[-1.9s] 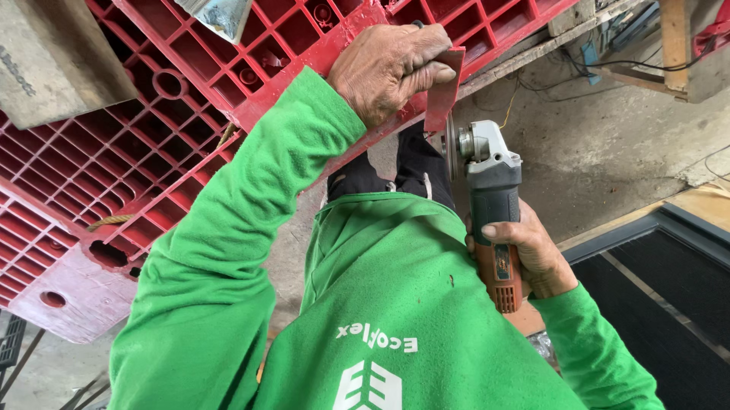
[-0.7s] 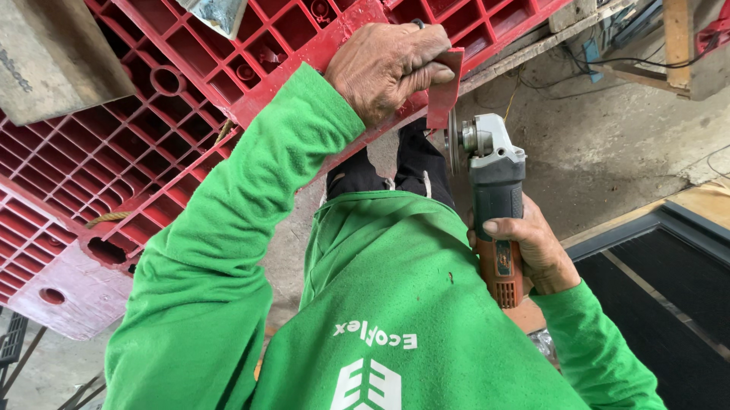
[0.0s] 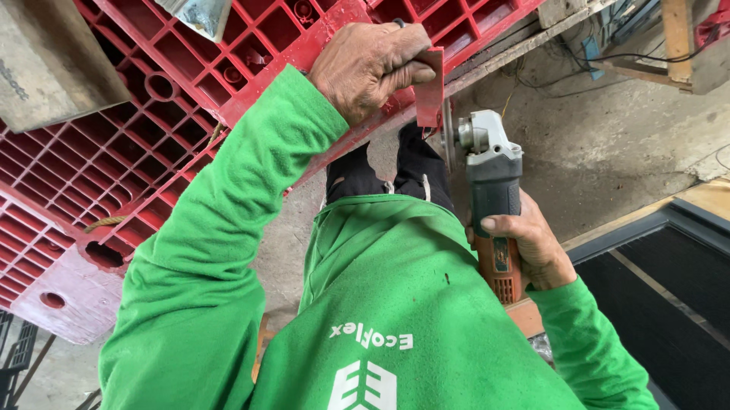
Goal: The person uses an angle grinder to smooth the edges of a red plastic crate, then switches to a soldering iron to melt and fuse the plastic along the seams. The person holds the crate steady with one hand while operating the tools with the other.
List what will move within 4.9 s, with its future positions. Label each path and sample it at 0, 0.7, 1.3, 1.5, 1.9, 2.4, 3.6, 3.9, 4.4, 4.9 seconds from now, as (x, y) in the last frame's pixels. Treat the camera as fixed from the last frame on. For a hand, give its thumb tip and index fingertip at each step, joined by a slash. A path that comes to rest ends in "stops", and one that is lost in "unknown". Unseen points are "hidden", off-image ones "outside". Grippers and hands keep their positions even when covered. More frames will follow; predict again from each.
angle grinder: (494, 190) (491, 191) (493, 193) (492, 194) (491, 189) (491, 193) (508, 182) (536, 154) (529, 119) (520, 106)
small red plastic strip: (430, 90) (431, 90) (436, 86) (440, 83) (439, 81) (448, 82) (431, 56) (306, 92) (282, 92) (287, 82)
left hand: (431, 75)/(428, 61) (434, 81)/(428, 63) (439, 80)/(429, 59) (440, 76)/(434, 58) (439, 75)/(431, 55) (450, 74)/(446, 53) (420, 53)/(416, 37) (289, 61)/(275, 63) (255, 72)/(264, 91) (266, 53)/(261, 67)
right hand: (489, 224)/(479, 195) (487, 222)/(479, 194) (486, 225)/(477, 195) (485, 226)/(477, 194) (484, 225)/(475, 191) (484, 222)/(472, 187) (498, 213)/(494, 187) (525, 198)/(513, 166) (520, 168)/(504, 134) (516, 155)/(497, 122)

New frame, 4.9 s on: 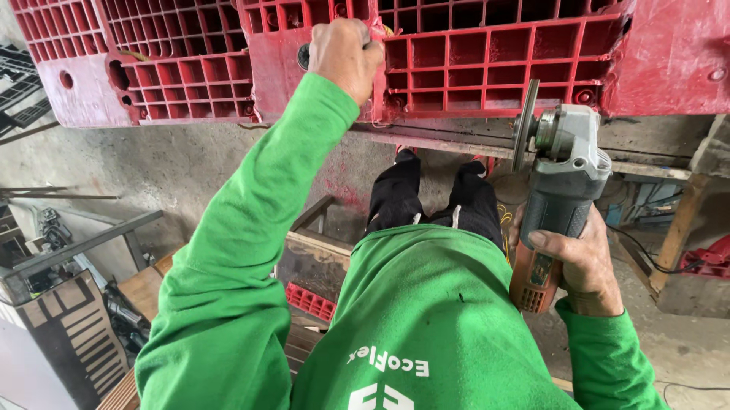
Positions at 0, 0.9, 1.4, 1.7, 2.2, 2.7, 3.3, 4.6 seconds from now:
angle grinder: (559, 203) (572, 196) (572, 199) (571, 193) (576, 181) (587, 188) (579, 201) (548, 208)
small red plastic strip: (375, 75) (385, 67) (391, 66) (394, 66) (396, 59) (397, 47) (465, 39) (347, 94)
left hand: (377, 42)/(364, 49) (384, 55)/(374, 66) (393, 43)/(382, 47) (396, 48)/(383, 60) (398, 42)/(388, 59) (384, 50)/(390, 17) (464, 38)/(468, 2) (344, 90)/(336, 101)
right hand: (539, 238)/(529, 206) (548, 231)/(540, 203) (549, 234)/(537, 203) (549, 230)/(537, 201) (551, 219)/(538, 188) (555, 224)/(549, 189) (541, 226)/(550, 192) (524, 239)/(521, 200)

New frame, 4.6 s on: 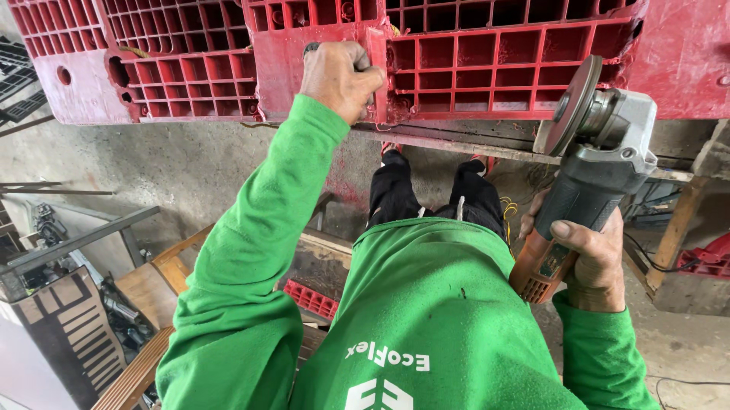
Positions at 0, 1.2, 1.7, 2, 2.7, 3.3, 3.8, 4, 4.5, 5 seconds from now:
angle grinder: (584, 196) (570, 223) (568, 214) (570, 211) (565, 211) stops
small red plastic strip: (379, 75) (398, 58) (519, 74) (521, 79) (516, 82) (516, 86) (517, 83) (515, 81) (516, 73) (513, 70)
left hand: (377, 71)/(366, 82) (399, 56)/(384, 63) (506, 80)/(498, 70) (506, 85)/(500, 77) (502, 91)/(500, 83) (501, 94)/(500, 88) (503, 94)/(503, 81) (503, 91)/(502, 75) (506, 85)/(502, 69) (503, 82)/(498, 68)
right hand: (561, 226)/(552, 190) (563, 255)/(537, 220) (566, 246)/(539, 206) (565, 245)/(543, 198) (562, 240)/(537, 200) (562, 244)/(534, 198) (563, 246)/(533, 204) stops

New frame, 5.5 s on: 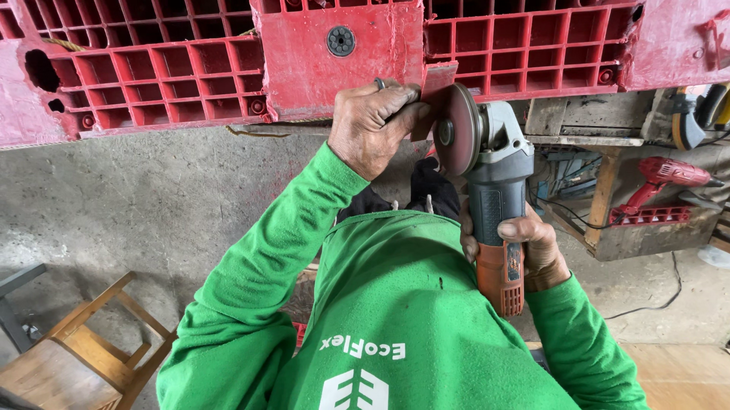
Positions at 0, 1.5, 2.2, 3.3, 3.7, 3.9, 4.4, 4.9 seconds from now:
angle grinder: (497, 199) (494, 202) (510, 195) (518, 186) (518, 191) (520, 188) (557, 190) (558, 210)
small red plastic strip: (432, 98) (450, 76) (398, 70) (350, 81) (348, 93) (348, 91) (422, 63) (422, 63)
left hand: (421, 110)/(421, 95) (427, 88)/(419, 75) (371, 69)/(363, 75) (331, 71)/(320, 73) (331, 86)/(318, 90) (334, 77)/(321, 83) (379, 60)/(354, 13) (408, 42)/(414, 7)
right hand: (502, 231)/(468, 195) (508, 231)/(467, 198) (514, 227)/(477, 194) (519, 222)/(485, 189) (522, 225)/(487, 188) (521, 223)/(487, 190) (557, 225)/(524, 186) (556, 241)/(522, 193)

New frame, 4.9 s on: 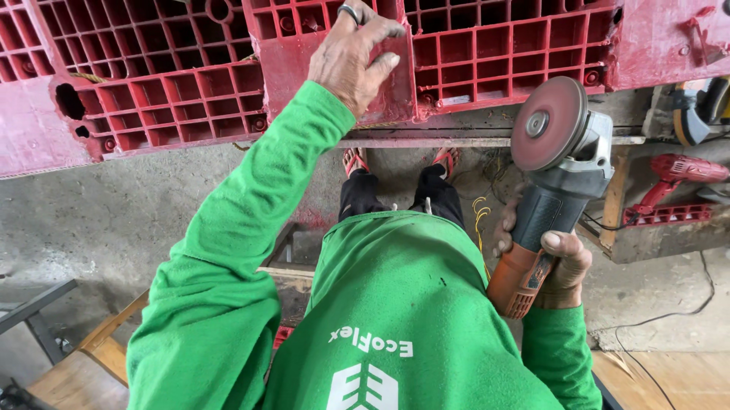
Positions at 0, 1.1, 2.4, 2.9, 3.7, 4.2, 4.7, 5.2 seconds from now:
angle grinder: (554, 208) (536, 201) (592, 166) (565, 159) (542, 153) (519, 180) (515, 215) (515, 208)
left hand: (397, 58)/(400, 26) (389, 54)/(412, 28) (472, 256)/(516, 246) (471, 272)/(496, 205) (635, 215)/(642, 192) (678, 228)/(668, 210) (636, 256)/(626, 242) (612, 234)/(601, 215)
right hand: (553, 239)/(519, 195) (503, 234)/(478, 194) (570, 199)/(564, 170) (540, 192)/(529, 166) (582, 193)/(643, 168) (614, 209)/(670, 203) (634, 238)/(657, 251) (602, 216)/(615, 229)

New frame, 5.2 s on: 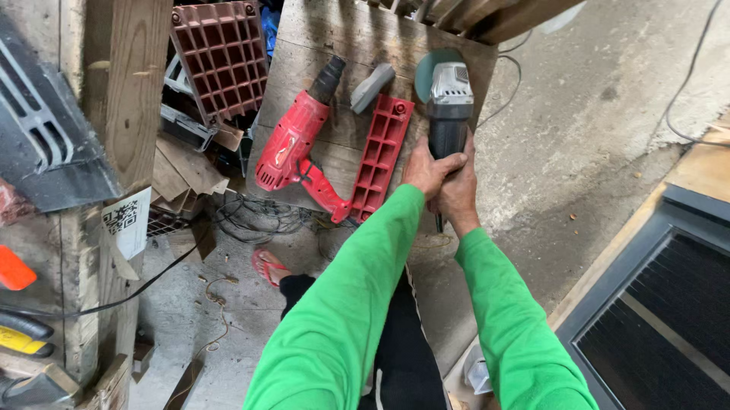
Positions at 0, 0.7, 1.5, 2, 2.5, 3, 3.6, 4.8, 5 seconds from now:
angle grinder: (448, 128) (453, 104) outside outside outside outside outside hidden hidden
green-handled soldering iron: outside outside outside outside (53, 205) outside outside outside outside
left hand: (461, 159)/(436, 142) (438, 112)/(405, 101) (219, 395)/(196, 385) outside outside outside outside outside outside
right hand: (426, 166)/(465, 132) (441, 108)/(446, 89) (406, 137)/(419, 83) outside (46, 357)/(31, 336) outside outside outside outside

